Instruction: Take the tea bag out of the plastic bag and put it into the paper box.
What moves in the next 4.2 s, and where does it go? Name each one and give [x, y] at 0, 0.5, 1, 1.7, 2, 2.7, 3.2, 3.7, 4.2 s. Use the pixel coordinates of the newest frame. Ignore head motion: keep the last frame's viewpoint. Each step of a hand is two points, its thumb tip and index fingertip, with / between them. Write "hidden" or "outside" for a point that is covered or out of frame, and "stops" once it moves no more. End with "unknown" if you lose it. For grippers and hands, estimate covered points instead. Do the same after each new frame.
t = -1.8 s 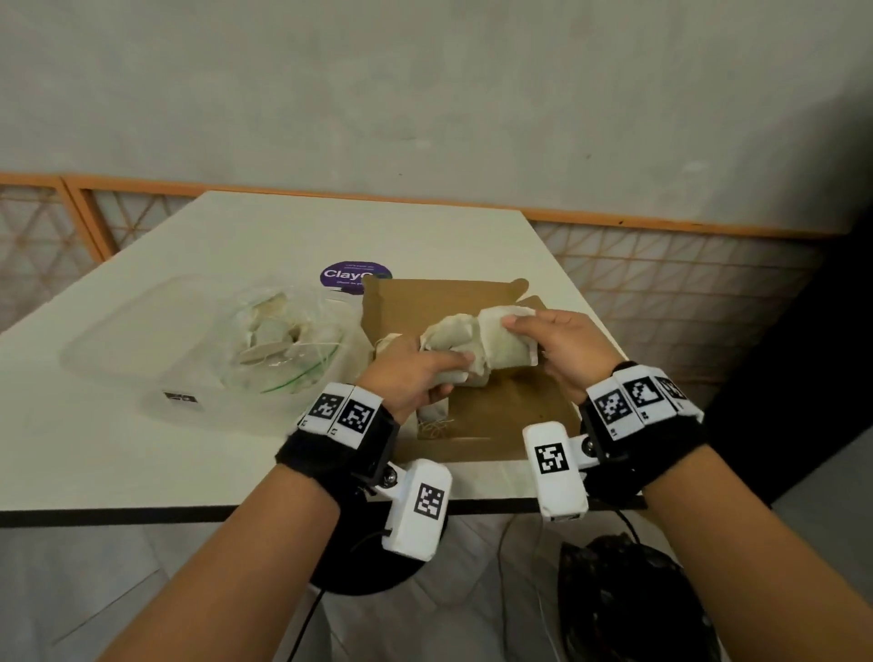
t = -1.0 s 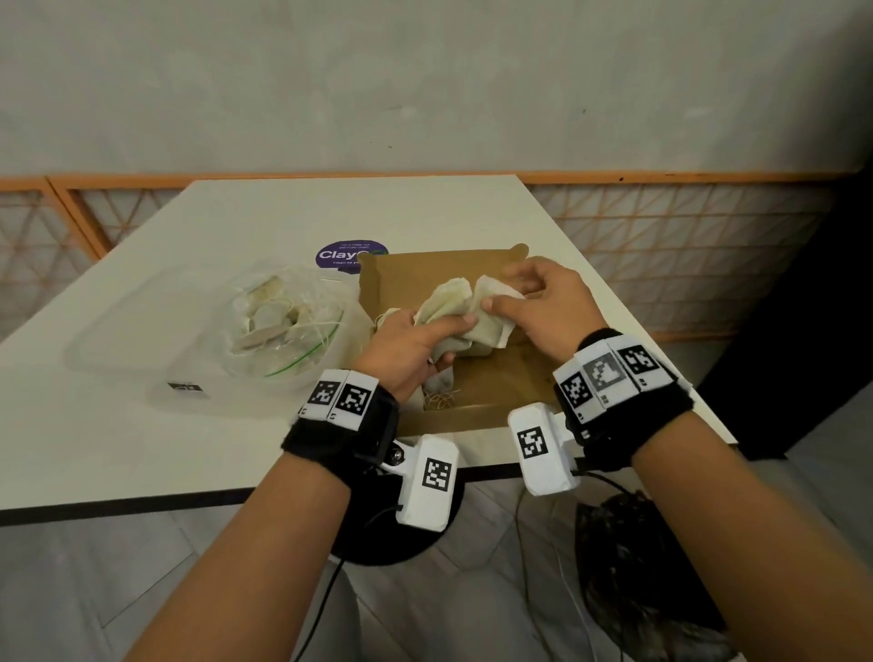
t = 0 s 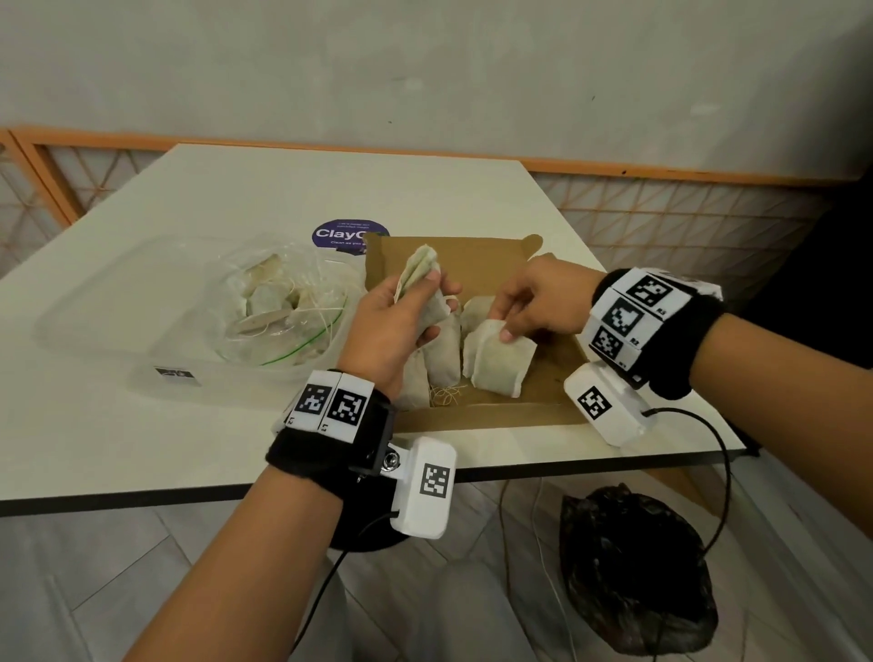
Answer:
white tea bag: [501, 362] [489, 338] [484, 349] [485, 332] [493, 341] stops
small stack of white tea bags: [421, 283] [434, 292] [439, 300] [426, 289] [432, 290] [482, 309] [466, 332] [467, 320] [466, 311]
left hand: [436, 267]/[443, 269] [459, 285]/[463, 288] [465, 311]/[455, 299] [451, 283]/[446, 282] [439, 283]/[448, 279] [463, 293]/[478, 314] [469, 294]/[482, 324] [456, 282]/[479, 307] [479, 314]/[482, 311]
right hand: [498, 340]/[488, 325] [480, 308]/[481, 300] [485, 330]/[487, 322] [493, 319]/[489, 313] [491, 279]/[494, 265] [534, 288]/[523, 272] [486, 324]/[472, 296] [485, 293]/[487, 291] [491, 280]/[494, 278]

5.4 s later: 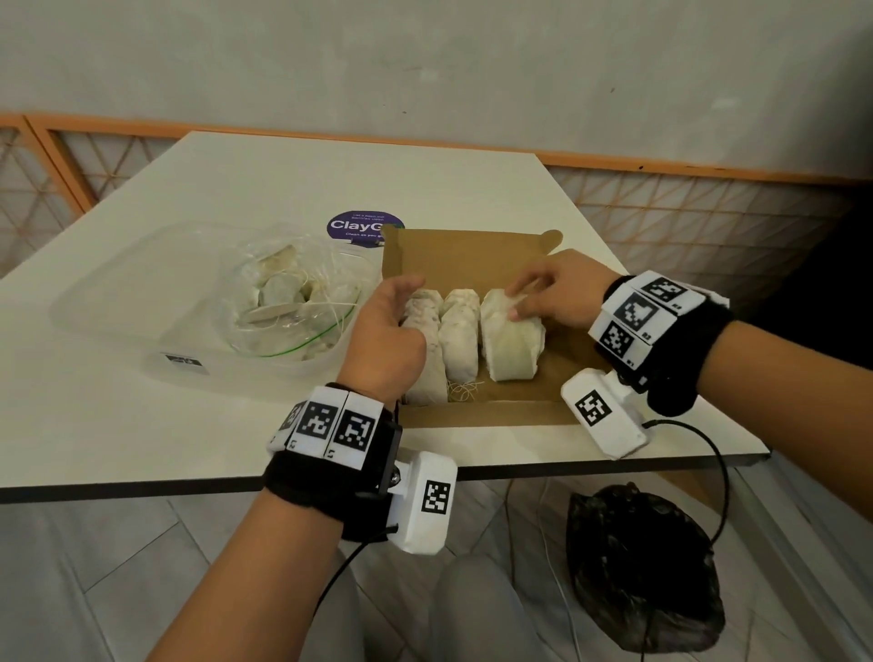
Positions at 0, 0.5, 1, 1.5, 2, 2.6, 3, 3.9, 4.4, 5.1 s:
small stack of white tea bags: [511, 338] [515, 364] [507, 348] [511, 344] [502, 341] [506, 359] stops
tangled bunch of tea bags: hidden hidden hidden hidden hidden hidden hidden [235, 288] [228, 249] [308, 217]
left hand: [407, 345]/[422, 282] [405, 352]/[423, 288] [404, 351]/[420, 288] [408, 346]/[425, 287] [411, 342]/[423, 288] [413, 289]/[419, 253] [237, 219]/[256, 192] [242, 278]/[252, 283] [233, 286]/[232, 240] [256, 302]/[270, 270]
right hand: [504, 312]/[506, 291] [529, 380]/[535, 336] [517, 347]/[526, 340] [513, 375]/[534, 378] [510, 374]/[513, 365] [506, 360]/[527, 371] [426, 284]/[432, 268] [297, 328]/[264, 257] [289, 292]/[263, 220] [340, 219]/[348, 193]

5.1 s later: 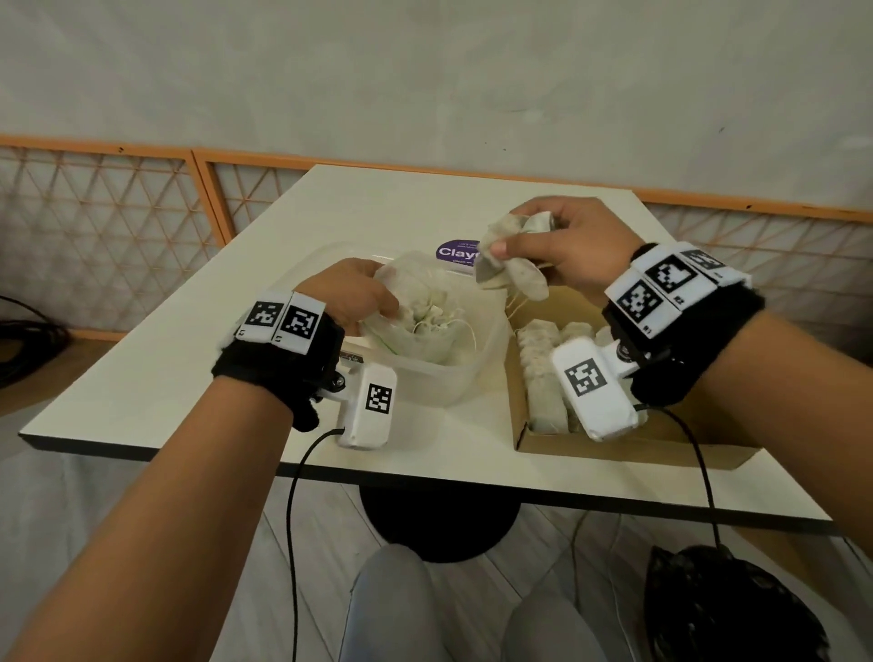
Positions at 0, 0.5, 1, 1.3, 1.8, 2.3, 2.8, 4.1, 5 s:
tangled bunch of tea bags: [513, 255] [733, 341] [799, 313] [763, 352] [730, 404] stops
white tea bag: hidden hidden hidden hidden hidden [606, 333] [627, 355] [581, 385] hidden
left hand: [396, 318]/[407, 290] [403, 275]/[369, 233] [708, 340]/[665, 281] [609, 334]/[612, 296] [571, 344]/[573, 339] [579, 334]/[591, 325] [523, 365]/[528, 297] [517, 371]/[532, 319] [620, 359]/[610, 353]
right hand: [488, 252]/[497, 229] [673, 333]/[669, 308] [683, 299]/[680, 277] [677, 343]/[681, 323] [653, 379]/[647, 364] [613, 340]/[623, 342] [641, 325]/[625, 322] [691, 414]/[697, 408] [608, 355]/[610, 352]

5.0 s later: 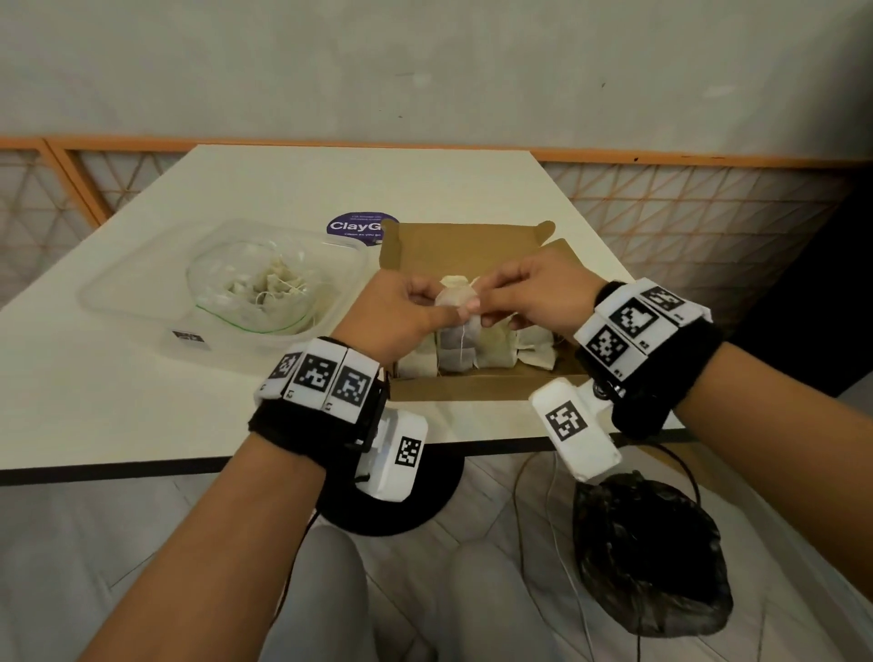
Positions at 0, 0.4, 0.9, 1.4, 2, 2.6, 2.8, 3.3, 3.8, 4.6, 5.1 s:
white tea bag: [457, 310] [455, 349] stops
white tea bag: hidden hidden hidden hidden hidden [547, 316] [554, 305] [517, 285] [479, 301] [470, 297] [474, 310]
left hand: [475, 310]/[466, 305] [400, 335]/[411, 285] [392, 345]/[393, 292] [391, 341]/[396, 287] [470, 281]/[483, 261] [443, 283]/[452, 259] [486, 269]/[494, 241] [522, 287]/[527, 283] [478, 299]/[477, 289] [463, 286]/[473, 288] [479, 287]/[492, 302]
right hand: [465, 307]/[467, 304] [469, 350]/[467, 335] [450, 384]/[440, 377] [514, 320]/[509, 310] [562, 307]/[555, 313] [563, 306]/[563, 306] [569, 286]/[575, 282] [538, 273]/[538, 269] [544, 363]/[537, 371] [538, 298]/[547, 296] [483, 285]/[487, 280]

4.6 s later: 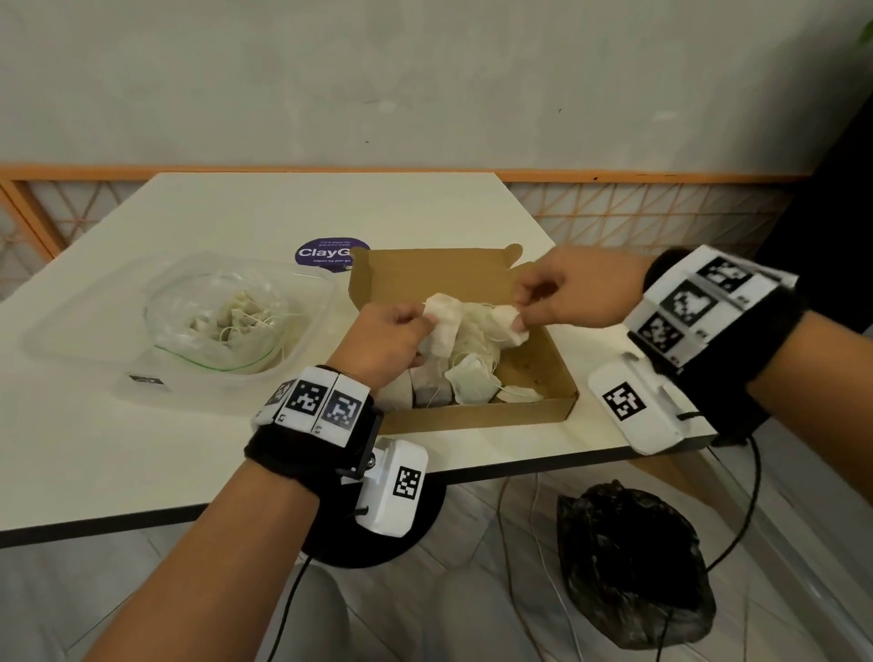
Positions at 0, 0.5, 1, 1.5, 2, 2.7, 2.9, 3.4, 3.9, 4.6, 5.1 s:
white tea bag: [441, 324] [445, 338] [420, 322] [419, 320] [425, 325] [471, 319] [458, 316] [461, 322] [443, 323] [460, 338] [456, 364]
white tea bag: [472, 379] [472, 379] [469, 380] [512, 365] [529, 369] [524, 361] stops
left hand: [433, 313]/[443, 314] [448, 315]/[462, 329] [416, 313]/[430, 316] [416, 314]/[430, 314] [420, 316]/[434, 316] [465, 310]/[479, 311] [448, 304]/[465, 310] [449, 312]/[456, 329] [433, 313]/[435, 335] [446, 318]/[456, 334] [368, 363]/[365, 318]
right hand: [507, 323]/[516, 321] [453, 312]/[457, 308] [466, 379]/[461, 345] [538, 344]/[548, 348] [510, 344]/[504, 353] [478, 292]/[476, 305] [474, 295]/[470, 312] [492, 348]/[478, 338] [509, 395]/[508, 391] [442, 304]/[452, 319] [440, 344]/[426, 334]

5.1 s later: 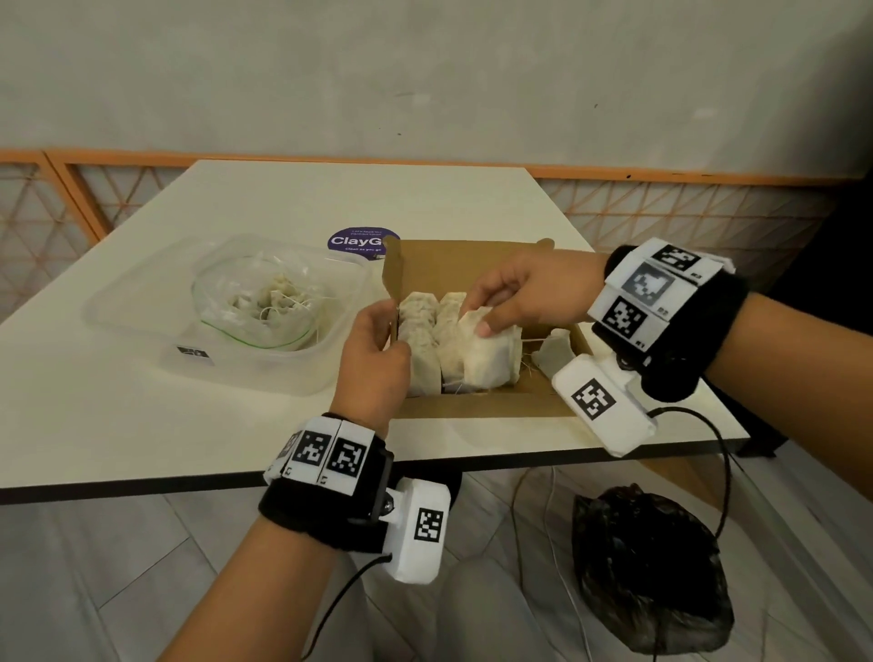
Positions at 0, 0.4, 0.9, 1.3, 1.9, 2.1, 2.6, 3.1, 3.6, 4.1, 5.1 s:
white tea bag: [488, 351] [466, 369] stops
white tea bag: [552, 354] [552, 354] [552, 354] [553, 354] [553, 364] [554, 362] [528, 316] [521, 309] [509, 368] stops
left hand: [400, 347]/[398, 304] [396, 358]/[403, 314] [398, 354]/[403, 314] [398, 360]/[403, 315] [396, 358]/[399, 311] [395, 359]/[397, 313] [489, 293]/[458, 254] [447, 301]/[448, 283] [399, 353]/[401, 302] stops
right hand: [473, 331]/[458, 321] [456, 363]/[446, 344] [486, 376]/[481, 378] [560, 319]/[552, 312] [558, 356]/[563, 326] [569, 357]/[581, 320] [547, 301]/[543, 304] [518, 291]/[514, 287] [510, 348]/[502, 346] [541, 370]/[515, 375] [501, 355]/[497, 341]

